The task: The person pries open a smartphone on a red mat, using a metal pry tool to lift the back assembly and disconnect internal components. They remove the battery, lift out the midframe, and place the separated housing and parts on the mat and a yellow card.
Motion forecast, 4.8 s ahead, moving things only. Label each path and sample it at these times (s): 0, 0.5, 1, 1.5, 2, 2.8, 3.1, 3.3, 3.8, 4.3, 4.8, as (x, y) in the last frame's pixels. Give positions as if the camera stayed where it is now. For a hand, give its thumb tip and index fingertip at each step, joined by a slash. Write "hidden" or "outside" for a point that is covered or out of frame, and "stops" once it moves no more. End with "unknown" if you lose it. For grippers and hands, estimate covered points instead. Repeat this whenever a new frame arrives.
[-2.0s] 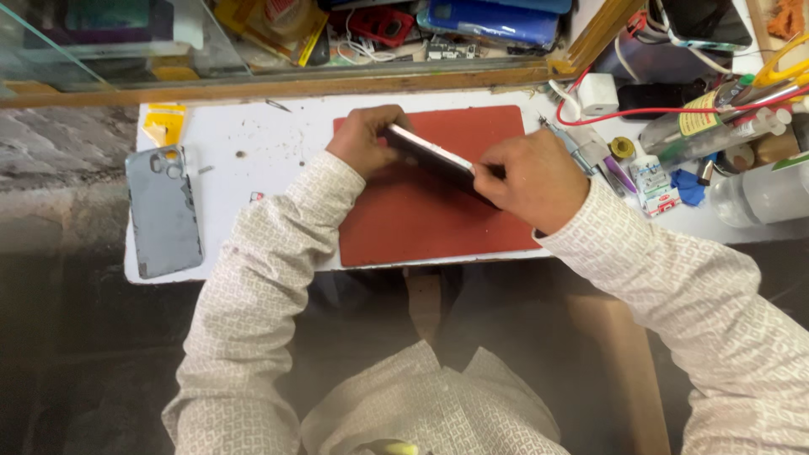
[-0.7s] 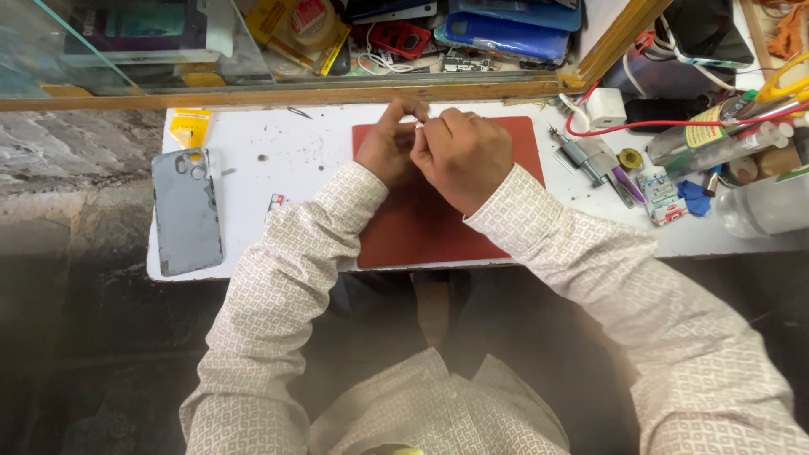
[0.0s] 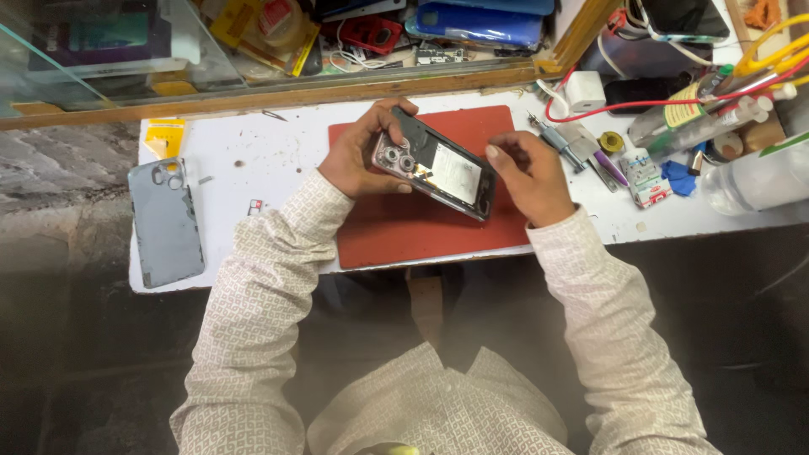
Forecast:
smartphone body with battery: (435, 164) (429, 176) (431, 179) (426, 164) (460, 133) (428, 119) (424, 116) (420, 117) (426, 115) (433, 111) (437, 108)
phone midframe with camera rings: (435, 164) (429, 176) (431, 179) (426, 164) (460, 133) (427, 114) (421, 111) (415, 111) (418, 110) (427, 107) (428, 100)
left hand: (406, 194)/(397, 141) (408, 218)/(393, 151) (413, 220)/(395, 151) (410, 208)/(377, 146) (412, 187)/(388, 140) (436, 158)/(428, 125) (421, 154)/(425, 124) (410, 149)/(414, 126) (403, 145)/(407, 122) (408, 141)/(415, 124) (416, 115)/(412, 111)
right hand: (491, 152)/(492, 147) (467, 127)/(484, 154) (473, 118)/(483, 152) (494, 131)/(499, 118) (491, 139)/(505, 114) (429, 162)/(440, 101) (417, 161)/(438, 101) (405, 166)/(433, 99) (415, 168)/(458, 82) (408, 168)/(459, 72) (405, 175)/(449, 83)

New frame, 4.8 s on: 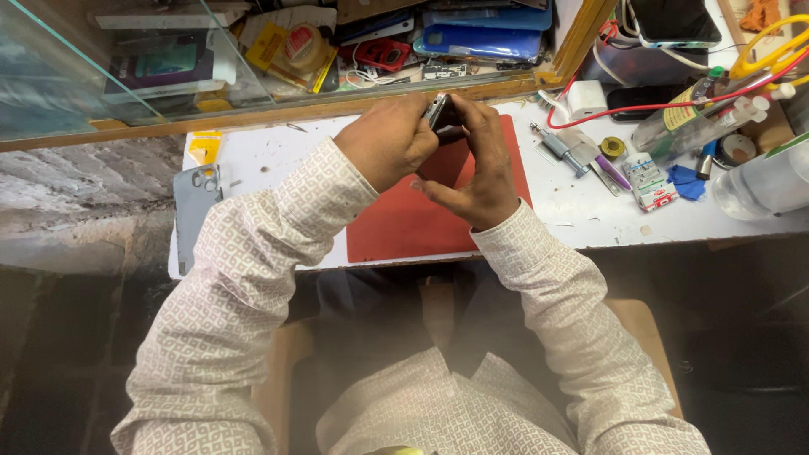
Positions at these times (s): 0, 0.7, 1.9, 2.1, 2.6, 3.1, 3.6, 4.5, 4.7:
smartphone body with battery: (445, 119) (446, 120) (509, 145) (509, 150) (477, 189) (470, 197) (464, 194) (457, 196) (452, 195)
phone midframe with camera rings: (436, 111) (435, 110) (501, 139) (506, 145) (477, 187) (470, 194) (463, 189) (455, 189) (449, 190)
left hand: (424, 126)/(423, 122) (425, 122)/(423, 123) (468, 205)/(479, 96) (472, 210)/(484, 109) (425, 229)/(437, 151) (430, 236)/(433, 173) (428, 226)/(426, 172) (397, 193)/(384, 175) (398, 226)/(395, 223)
right hand: (416, 182)/(454, 95) (419, 182)/(457, 99) (484, 183)/(537, 101) (502, 182)/(547, 107) (501, 223)/(510, 157) (501, 223)/(533, 166) (457, 258)/(458, 240) (463, 222)/(473, 193) (459, 223)/(472, 193)

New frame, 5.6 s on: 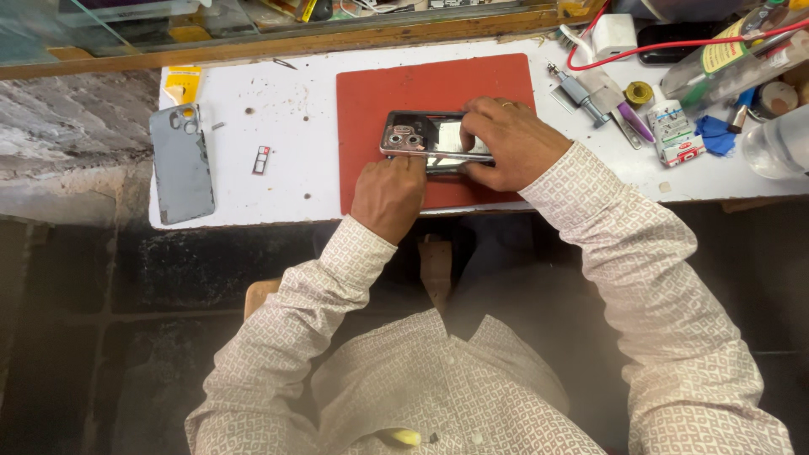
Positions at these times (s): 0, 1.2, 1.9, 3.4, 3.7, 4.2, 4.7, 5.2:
left hand: (415, 168)/(413, 171) (408, 152)/(397, 141) (409, 146)/(400, 141) (396, 132)/(402, 135) (420, 169)/(412, 144) (434, 179)/(420, 141) (435, 183)/(420, 146) (435, 186)/(421, 146)
right hand: (471, 171)/(473, 146) (469, 193)/(470, 123) (456, 141)/(441, 119) (450, 181)/(439, 92) (450, 171)/(443, 83) (450, 171)/(450, 78) (451, 171)/(454, 76) (450, 176)/(457, 74)

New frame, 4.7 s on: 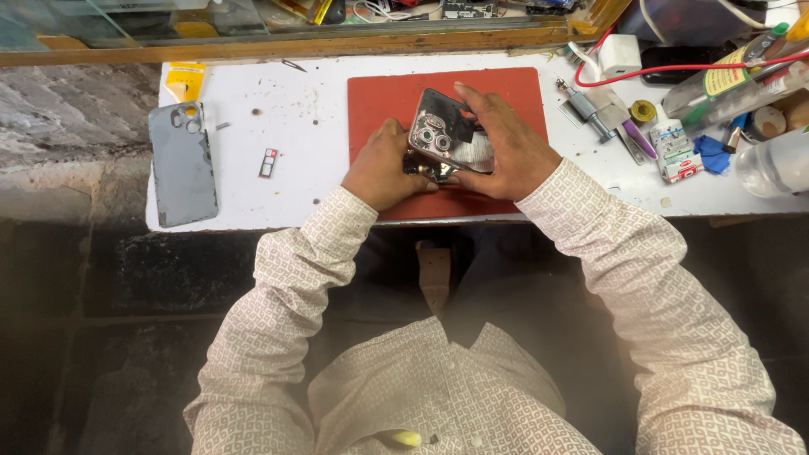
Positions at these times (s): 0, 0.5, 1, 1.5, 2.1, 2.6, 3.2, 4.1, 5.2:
smartphone body with battery: (455, 162) (457, 163) (459, 165) (467, 156) (479, 152) (479, 152) (479, 152) (462, 165) (464, 174)
phone midframe with camera rings: (459, 134) (458, 136) (460, 135) (473, 116) (388, 120) (323, 125) (303, 124) (263, 116) (263, 116)
grey phone back cover: (182, 164) (182, 164) (182, 164) (182, 164) (182, 164) (192, 158) (251, 147) (216, 148) (216, 148)
left hand: (434, 190)/(420, 152) (434, 193)/(421, 153) (443, 189)/(420, 149) (435, 193)/(420, 132) (260, 160)/(204, 143) (234, 177)/(172, 154) (296, 165)/(231, 143) (327, 184)/(271, 140) (424, 203)/(409, 143)
right hand: (452, 179)/(460, 85) (451, 184)/(464, 84) (454, 181)/(467, 83) (474, 170)/(493, 56) (404, 87)/(377, 88) (328, 103)/(338, 97) (303, 129)/(325, 101) (487, 198)/(495, 127) (488, 208)/(515, 118)

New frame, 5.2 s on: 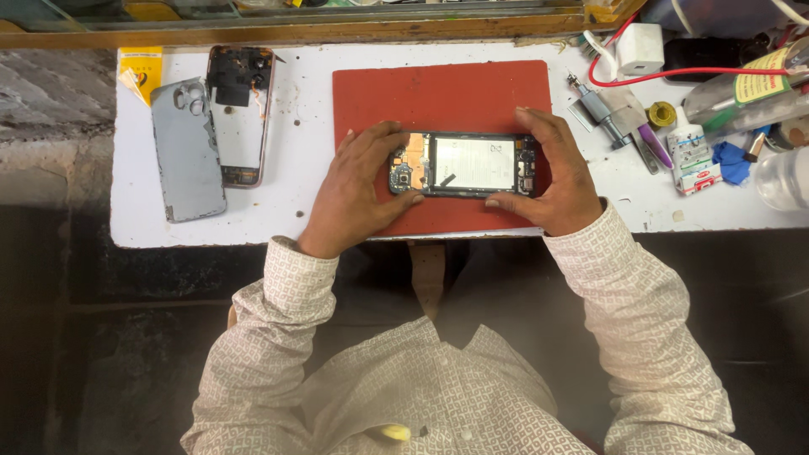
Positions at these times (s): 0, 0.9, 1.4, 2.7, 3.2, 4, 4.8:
right hand: (486, 206)/(519, 113) (552, 148)/(555, 120) (557, 146)/(546, 133) (434, 127)/(430, 125) (488, 111)/(477, 105) (534, 182)/(512, 165) (488, 198)/(492, 164)

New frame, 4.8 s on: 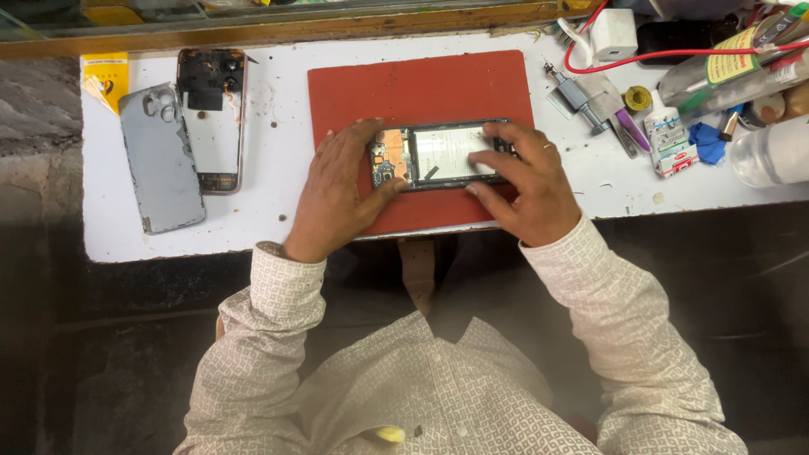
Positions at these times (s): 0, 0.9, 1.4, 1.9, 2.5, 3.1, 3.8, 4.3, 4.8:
thin metal pry blade: (561, 104) (556, 150) (553, 176) (555, 209) (541, 183) (576, 139) (548, 141) (483, 107) (477, 111)
left hand: (404, 189)/(379, 124) (403, 200)/(390, 117) (410, 191)/(400, 117) (404, 175)/(410, 97) (407, 173)/(409, 102) (403, 174)/(405, 98) (398, 153)/(403, 99) (402, 153)/(409, 101) (404, 154)/(411, 102)
right hand: (474, 190)/(475, 156) (547, 140)/(558, 111) (549, 214)/(564, 182) (559, 218)/(566, 210) (551, 188)/(558, 176) (586, 148)/(588, 140) (560, 147)/(564, 136) (498, 112)/(497, 98) (492, 113)/(491, 103)

